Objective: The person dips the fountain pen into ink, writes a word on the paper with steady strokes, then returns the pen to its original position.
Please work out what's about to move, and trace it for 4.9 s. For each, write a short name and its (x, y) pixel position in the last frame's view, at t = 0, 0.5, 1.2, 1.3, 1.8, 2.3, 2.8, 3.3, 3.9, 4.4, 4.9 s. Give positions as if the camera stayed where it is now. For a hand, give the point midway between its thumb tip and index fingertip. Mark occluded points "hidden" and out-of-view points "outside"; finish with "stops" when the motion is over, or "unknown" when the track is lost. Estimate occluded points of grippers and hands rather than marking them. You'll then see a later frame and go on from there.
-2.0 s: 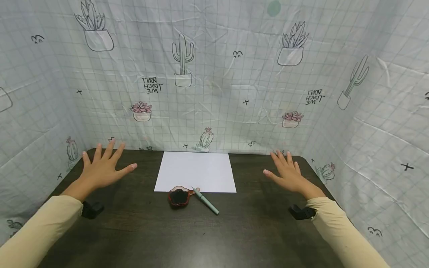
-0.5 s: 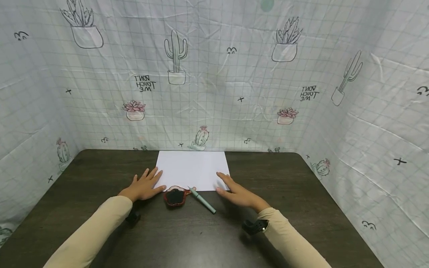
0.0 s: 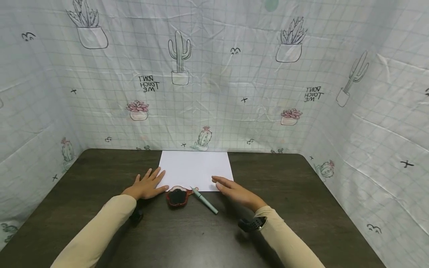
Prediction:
green fountain pen: (206, 202) (206, 202) (205, 204) (205, 205) (205, 202) (205, 201) (205, 197) (204, 191) (211, 177) (214, 177) (212, 182)
right hand: (221, 180) (214, 184) (206, 196) (206, 197) (206, 196) (205, 193) (204, 185) (205, 181) (207, 179) (209, 180) (207, 183)

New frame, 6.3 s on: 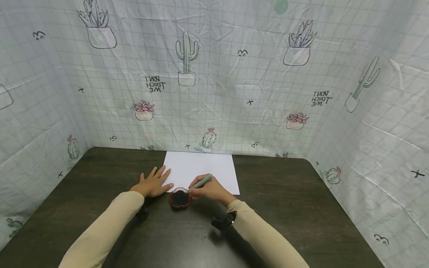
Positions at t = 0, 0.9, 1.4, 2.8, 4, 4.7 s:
green fountain pen: (200, 183) (195, 185) (191, 189) (188, 188) (190, 187) (193, 189)
right hand: (196, 190) (194, 192) (191, 197) (188, 193) (189, 192) (192, 193)

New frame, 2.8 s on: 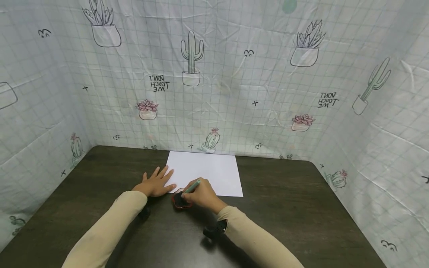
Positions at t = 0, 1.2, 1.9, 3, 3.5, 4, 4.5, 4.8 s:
green fountain pen: (191, 189) (193, 188) (196, 190) (210, 155) (209, 156) (207, 158) stops
right hand: (191, 194) (192, 194) (195, 195) (209, 158) (209, 160) (207, 161) stops

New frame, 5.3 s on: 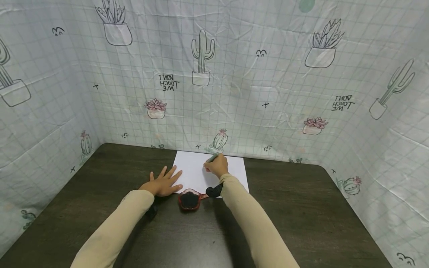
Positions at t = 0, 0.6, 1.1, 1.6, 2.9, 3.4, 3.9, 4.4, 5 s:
green fountain pen: (211, 160) (213, 159) (217, 159) (221, 160) (228, 162) (223, 158) (221, 159) (221, 159) (222, 162)
right hand: (213, 164) (216, 163) (220, 164) (222, 164) (228, 164) (222, 160) (222, 160) (222, 161) (223, 164)

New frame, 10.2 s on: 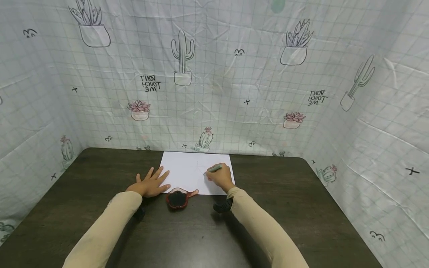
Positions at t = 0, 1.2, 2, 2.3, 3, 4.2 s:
green fountain pen: (213, 170) (215, 169) (211, 175) (209, 179) (203, 182) (201, 200)
right hand: (214, 171) (215, 171) (210, 176) (209, 179) (207, 175) (205, 191)

